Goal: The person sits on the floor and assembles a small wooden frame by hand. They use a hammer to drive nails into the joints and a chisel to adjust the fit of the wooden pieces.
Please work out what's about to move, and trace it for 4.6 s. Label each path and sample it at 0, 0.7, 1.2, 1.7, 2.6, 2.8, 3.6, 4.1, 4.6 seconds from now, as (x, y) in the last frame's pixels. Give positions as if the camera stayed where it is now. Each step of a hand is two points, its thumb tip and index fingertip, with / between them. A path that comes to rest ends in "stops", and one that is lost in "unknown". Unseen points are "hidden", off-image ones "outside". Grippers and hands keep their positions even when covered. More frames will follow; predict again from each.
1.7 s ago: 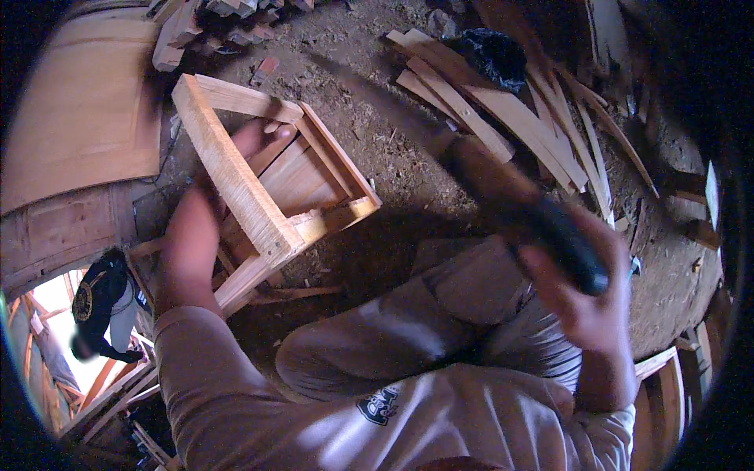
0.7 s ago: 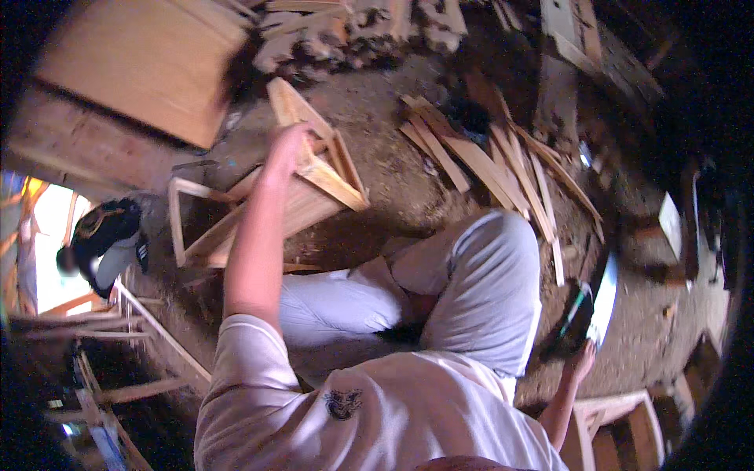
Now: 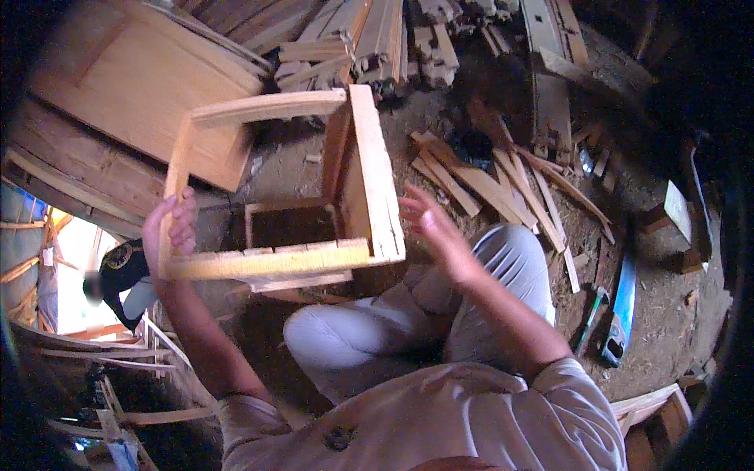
slatted wooden frame: (300, 188) (308, 171) (295, 196) (313, 199) (302, 201) (271, 207) (313, 167) (298, 180) (282, 192)
left hand: (171, 197)/(183, 194) (190, 182)/(205, 187) (202, 178)/(210, 191) (209, 261)/(188, 255) (285, 275)/(286, 265) (251, 267)/(255, 254) (247, 162)/(264, 152) (240, 222)/(225, 185) (256, 230)/(261, 191)
right hand: (429, 214)/(417, 193) (332, 226)/(390, 170) (331, 130)/(351, 73) (323, 107)/(330, 97) (333, 129)/(334, 131) (292, 131)/(300, 139) (307, 171)/(322, 174) (311, 177)/(324, 170) (320, 221)/(294, 185)

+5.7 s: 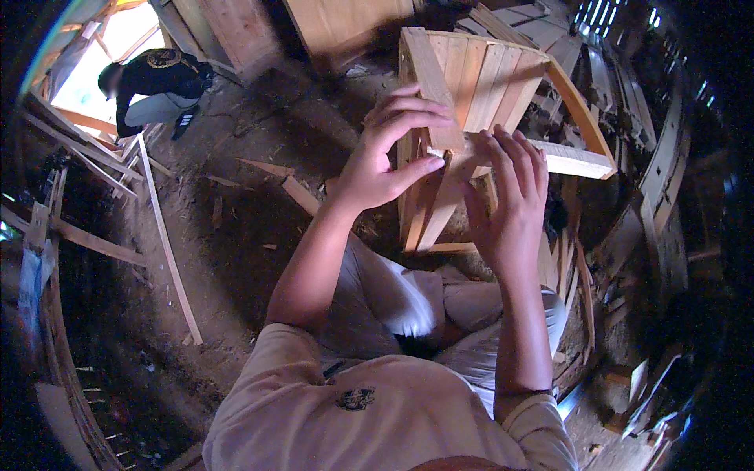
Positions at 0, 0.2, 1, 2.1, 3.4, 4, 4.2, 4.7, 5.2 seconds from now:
slatted wooden frame: (471, 130) (472, 130) (474, 130) (461, 158) (493, 171) (490, 162) (487, 156) (488, 146) (486, 143)
claw hammer with green and black handle: (540, 423) (540, 423) (540, 423) (540, 423) (532, 407) (566, 370) (587, 321) (572, 229) (571, 217)
left hand: (441, 157)/(447, 125) (439, 157)/(443, 125) (421, 139)/(428, 104) (409, 141)/(417, 106) (427, 142)/(406, 91) (417, 136)/(402, 96) (418, 131)/(405, 97) (405, 136)/(390, 105) (408, 136)/(387, 106)
right hand: (478, 186)/(490, 136) (477, 184)/(488, 135) (474, 187)/(487, 135) (586, 293)/(594, 284) (529, 403)/(530, 410) (554, 376)/(560, 380) (570, 319)/(573, 323) (548, 215)/(545, 219) (549, 215)/(550, 216)

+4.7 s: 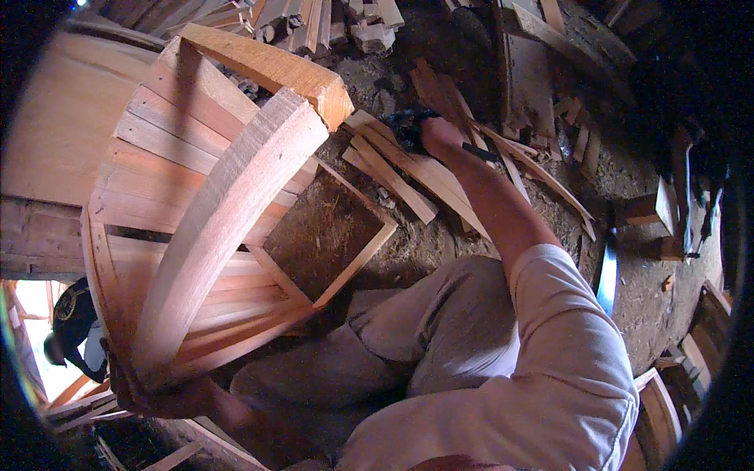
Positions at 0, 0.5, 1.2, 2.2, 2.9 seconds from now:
slatted wooden frame: (224, 224) (225, 216) (202, 228) stops
claw hammer with green and black handle: (454, 141) (439, 131) hidden outside outside
small metal nail: hidden hidden hidden (129, 376) (132, 356)
left hand: (143, 363)/(116, 350) (147, 351)/(120, 343) (228, 448)/(200, 424) (134, 379)/(136, 375) (139, 361)/(136, 356)
right hand: (426, 129)/(429, 133) (427, 129)/(431, 127) (451, 289)/(449, 268) (155, 333)/(157, 299) (158, 343)/(149, 309)

